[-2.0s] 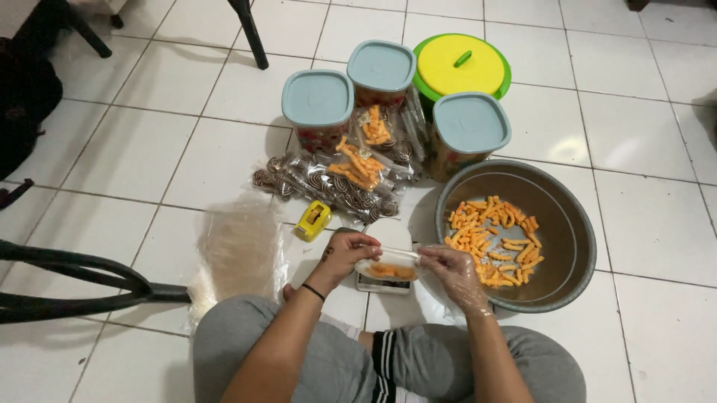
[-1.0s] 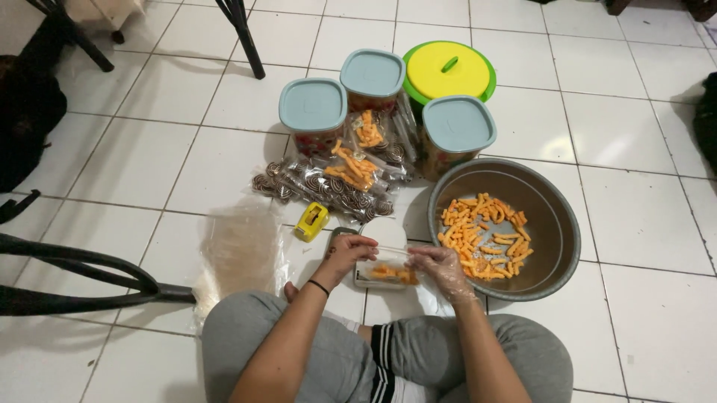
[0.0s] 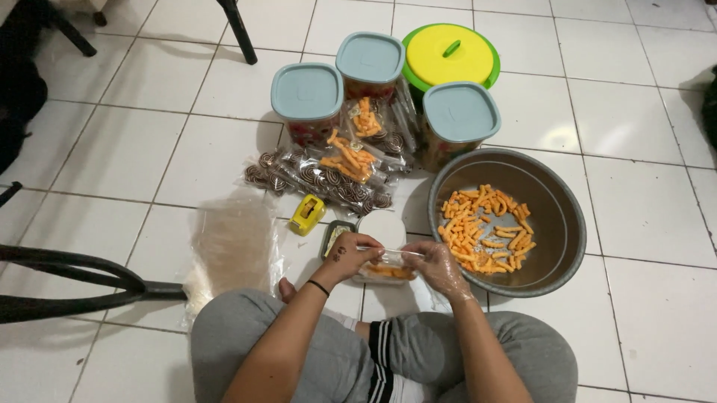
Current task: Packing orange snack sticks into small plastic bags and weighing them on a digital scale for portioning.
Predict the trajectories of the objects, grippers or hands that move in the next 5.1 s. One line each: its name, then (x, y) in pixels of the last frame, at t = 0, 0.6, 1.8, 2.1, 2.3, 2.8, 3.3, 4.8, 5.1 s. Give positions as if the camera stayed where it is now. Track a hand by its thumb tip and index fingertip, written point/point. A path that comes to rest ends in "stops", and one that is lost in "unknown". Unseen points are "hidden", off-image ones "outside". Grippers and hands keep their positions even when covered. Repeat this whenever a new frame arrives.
small clear bag of orange snack sticks: (389, 268) (389, 263) (389, 262) (390, 269) (386, 272) (387, 271) (372, 280) (305, 265) (305, 265)
left hand: (380, 252)/(382, 249) (373, 244)/(376, 236) (374, 250)/(376, 238) (379, 257)/(382, 249) (377, 255)/(380, 252) (370, 249)/(373, 243) (362, 266)/(367, 267) (287, 220)/(293, 223) (285, 223)/(286, 229)
right hand: (401, 259)/(401, 255) (415, 246)/(413, 239) (406, 256)/(406, 245) (406, 255)/(406, 248) (403, 265)/(402, 257) (409, 257)/(405, 254) (386, 279)/(382, 269) (302, 240)/(298, 240) (302, 241)/(296, 240)

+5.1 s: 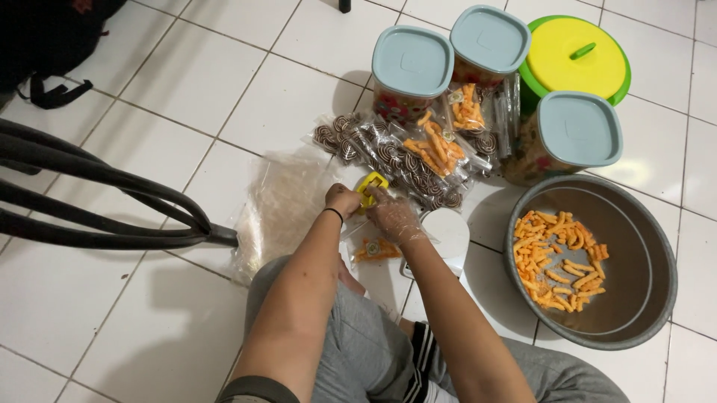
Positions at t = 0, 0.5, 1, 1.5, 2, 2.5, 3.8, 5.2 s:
small clear bag of orange snack sticks: (376, 250) (376, 250) (376, 250) (381, 242) (459, 272) (471, 268) (472, 277) (464, 281)
left hand: (354, 195)/(352, 201) (355, 201)/(351, 202) (354, 205)/(350, 203) (386, 188)/(390, 183) (455, 245)/(457, 212) (464, 261)/(459, 213) (468, 261)/(450, 237) (456, 266)/(461, 266)
right hand: (373, 221)/(366, 218) (375, 221)/(368, 218) (373, 223)/(368, 221) (394, 230)/(395, 231) (476, 267)/(479, 259) (482, 264)/(484, 255) (481, 271)/(481, 261) (478, 278)/(475, 271)

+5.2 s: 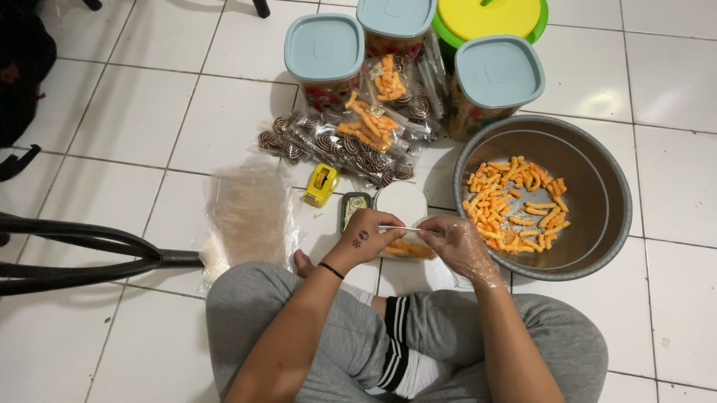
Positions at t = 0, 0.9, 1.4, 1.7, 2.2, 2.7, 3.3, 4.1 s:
small clear bag of orange snack sticks: (408, 245) (403, 242) (402, 243) (403, 241) (408, 252) (407, 243) (411, 239) (422, 260)
left hand: (397, 232)/(402, 232) (405, 230)/(407, 220) (403, 230)/(404, 221) (403, 234)/(405, 225) (402, 233)/(406, 223) (395, 222)/(401, 217) (388, 221)/(400, 210) (402, 238)/(406, 235)
right hand: (421, 239)/(418, 233) (421, 235)/(413, 230) (420, 234)/(413, 228) (419, 238)/(416, 227) (423, 240)/(423, 237) (442, 232)/(443, 231) (451, 225)/(443, 218) (430, 244)/(430, 243)

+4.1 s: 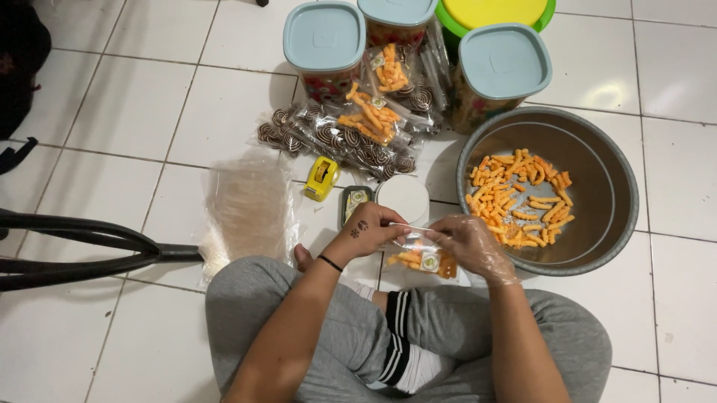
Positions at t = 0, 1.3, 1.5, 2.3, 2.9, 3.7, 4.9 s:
small clear bag of orange snack sticks: (423, 254) (405, 212) (414, 204) (406, 245) (402, 238) (383, 252) (420, 59)
left hand: (403, 232)/(407, 230) (388, 205)/(391, 205) (401, 214)/(400, 215) (400, 236)/(405, 227) (387, 221)/(388, 218) (373, 231)/(371, 239) (350, 167)/(351, 161)
right hand: (432, 238)/(432, 237) (443, 213)/(447, 213) (418, 214)/(415, 216) (420, 245)/(419, 243) (427, 229)/(428, 227) (421, 244)/(419, 245) (442, 66)/(441, 77)

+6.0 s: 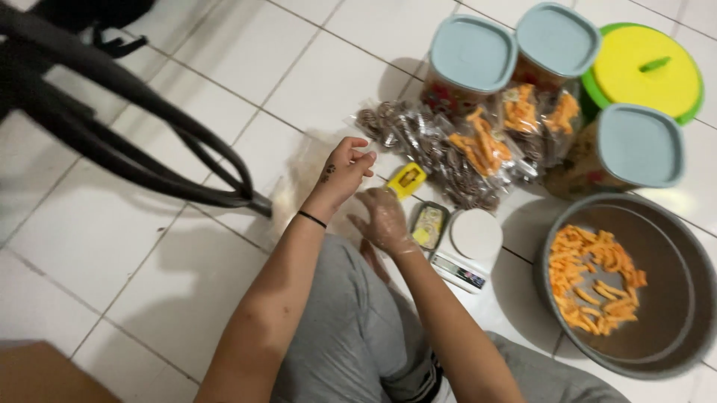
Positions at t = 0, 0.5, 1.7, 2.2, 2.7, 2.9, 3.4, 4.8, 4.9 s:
empty clear plastic bag: hidden (332, 188) (491, 255) (500, 280) (520, 279) (523, 278) (514, 288) (496, 256) (501, 256)
left hand: (373, 156)/(367, 147) (320, 204)/(304, 195) (476, 217)/(474, 211) (476, 244)/(480, 229) (529, 324)/(531, 275) (536, 323)/(530, 268) (492, 248)/(494, 250) (502, 262)/(493, 278) (508, 266)/(496, 281)
right hand: (351, 217)/(356, 195) (338, 231)/(334, 209) (513, 305)/(510, 277) (522, 307)/(521, 309) (526, 287)/(528, 297) (528, 289)/(529, 293) (548, 302)/(550, 301) (491, 287)/(504, 276) (488, 288)/(501, 278)

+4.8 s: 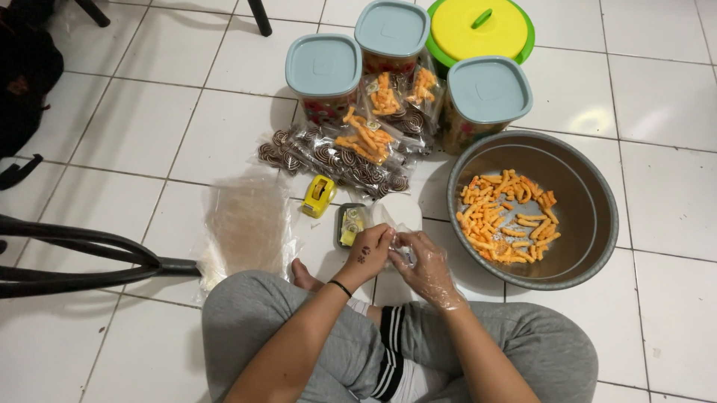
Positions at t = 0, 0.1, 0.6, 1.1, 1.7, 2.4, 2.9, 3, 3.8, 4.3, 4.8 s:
empty clear plastic bag: (384, 224) (387, 222) (376, 225) (387, 228) (395, 237) (410, 256) (410, 253) (409, 250) (437, 253) (442, 253) (431, 264)
left hand: (391, 227)/(390, 245) (395, 229)/(392, 246) (400, 231)/(394, 252) (400, 245)/(385, 255) (401, 250)/(392, 259) (394, 260)/(389, 269) (409, 261)/(405, 270) (408, 259)/(405, 269) (424, 268)/(418, 278) (445, 296)/(432, 308) (425, 230)/(409, 218)
right hand: (389, 253)/(397, 239) (386, 254)/(395, 241) (403, 247)/(401, 247) (389, 264)/(404, 218) (422, 236)/(419, 270) (402, 274)/(395, 259) (418, 261)/(414, 250) (417, 265)/(412, 245) (430, 263)/(433, 230) (414, 258)/(428, 229) (401, 273)/(421, 231)

